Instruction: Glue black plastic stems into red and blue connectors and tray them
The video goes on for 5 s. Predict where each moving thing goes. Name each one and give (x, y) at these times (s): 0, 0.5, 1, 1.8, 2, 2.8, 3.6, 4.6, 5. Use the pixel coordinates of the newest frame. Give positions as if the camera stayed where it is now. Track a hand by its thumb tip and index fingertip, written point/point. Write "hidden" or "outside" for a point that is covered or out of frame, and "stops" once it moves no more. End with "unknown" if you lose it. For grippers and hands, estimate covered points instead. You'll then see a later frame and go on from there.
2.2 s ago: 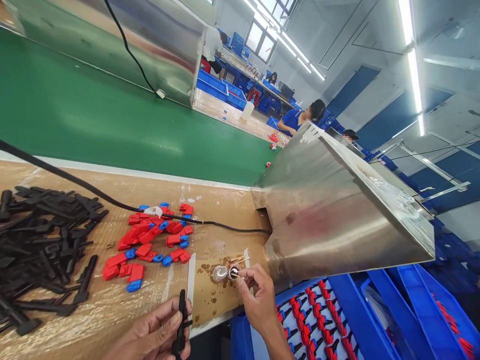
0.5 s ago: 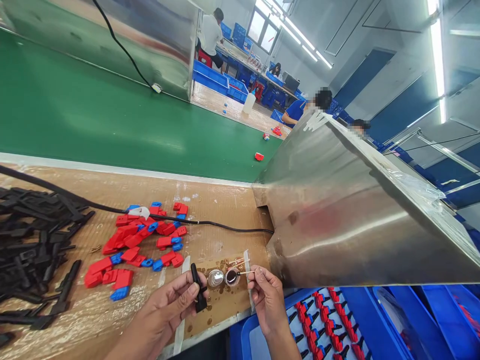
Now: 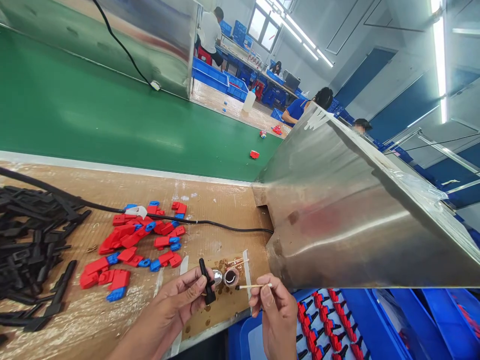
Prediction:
black plastic stem: (206, 281) (208, 289) (206, 296) (203, 304) (204, 305) (200, 305) (188, 310) (176, 340) (173, 348)
wooden cotton swab: (253, 286) (235, 312) (227, 322) (228, 322) (227, 323) (223, 316) (208, 344) (213, 357) outside
left hand: (210, 277)/(213, 274) (212, 285)/(216, 284) (214, 290)/(219, 295) (214, 295)/(214, 312) (212, 297)/(215, 311) (206, 298)/(208, 314) (196, 310)/(205, 307) (183, 341)/(196, 333) (177, 351)/(192, 347)
right hand: (264, 287)/(253, 286) (246, 321)/(231, 314) (235, 327)/(222, 325) (238, 322)/(223, 328) (236, 323)/(223, 332) (234, 312)/(224, 320) (215, 354)/(207, 349) (222, 357)/outside outside

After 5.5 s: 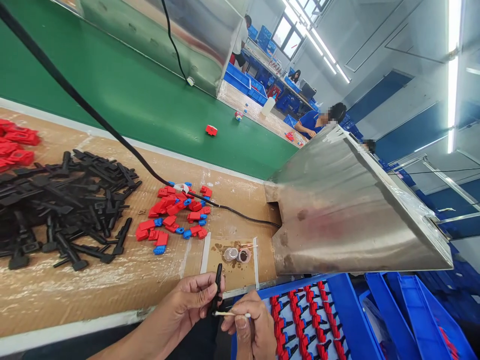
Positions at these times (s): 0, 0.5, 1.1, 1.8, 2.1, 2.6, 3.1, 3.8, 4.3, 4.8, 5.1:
black plastic stem: (217, 288) (215, 288) (212, 286) (205, 281) (205, 283) (204, 282) (202, 280) (201, 280) (204, 281) (213, 275) (213, 280)
wooden cotton swab: (232, 314) (237, 315) (263, 296) (258, 254) (267, 256) (267, 258) (258, 258) (250, 258) (255, 259) (254, 300) (235, 308)
left hand: (224, 285)/(222, 298) (221, 285)/(220, 297) (219, 284)/(222, 288) (207, 280)/(210, 282) (207, 285)/(208, 280) (207, 282)/(209, 279) (206, 279)/(208, 274) (207, 282)/(207, 276) (212, 276)/(213, 276) (219, 272)/(220, 269) (217, 277)/(221, 273)
right hand: (243, 319)/(227, 319) (244, 322)/(231, 316) (275, 298)/(261, 295) (264, 250)/(257, 255) (272, 254)/(267, 254) (272, 256)/(268, 257) (264, 259)/(255, 257) (255, 269)/(246, 256) (264, 263)/(257, 260) (263, 301)/(251, 299) (243, 316)/(229, 312)

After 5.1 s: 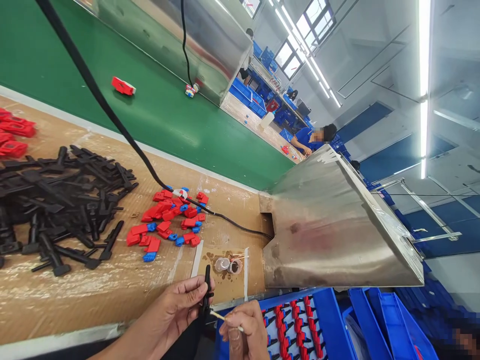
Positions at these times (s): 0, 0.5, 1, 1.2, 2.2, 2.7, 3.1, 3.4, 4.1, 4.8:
black plastic stem: (206, 290) (205, 290) (203, 291) (201, 291) (182, 297) (139, 300) (91, 302) (55, 305) (103, 309) (138, 311)
wooden cotton swab: (226, 320) (222, 321) (223, 324) (243, 312) (243, 268) stops
red and blue connector: (151, 249) (151, 249) (151, 249) (151, 249) (151, 249) (151, 252) (150, 254) (148, 266) (170, 314) (186, 310)
left hand: (212, 287)/(213, 283) (210, 285)/(213, 282) (212, 290)/(212, 284) (211, 289)/(210, 284) (186, 296)/(187, 294) unknown
right hand: (234, 329)/(220, 325) (228, 326)/(214, 332) (234, 328)/(218, 332) (254, 314)/(242, 313) (256, 276)/(262, 259) (153, 254)/(155, 251) (153, 257)/(150, 240) (143, 270)/(143, 256) (174, 317)/(159, 301) (198, 311)/(186, 308)

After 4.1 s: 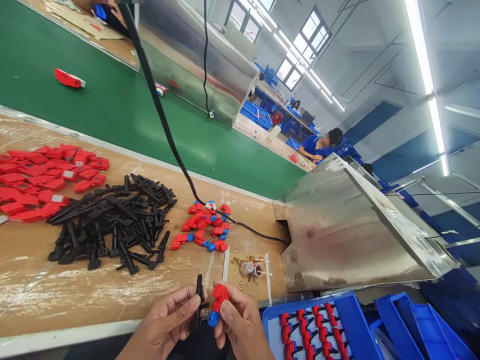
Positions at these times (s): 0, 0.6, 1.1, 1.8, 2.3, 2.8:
black plastic stem: (171, 297) (193, 301) (199, 294) (203, 298) (201, 295) (199, 297)
red and blue connector: (217, 303) (228, 301) (223, 308) (216, 316) (210, 313) (203, 316)
right hand: (221, 305)/(204, 296) (238, 303)/(225, 302) unknown

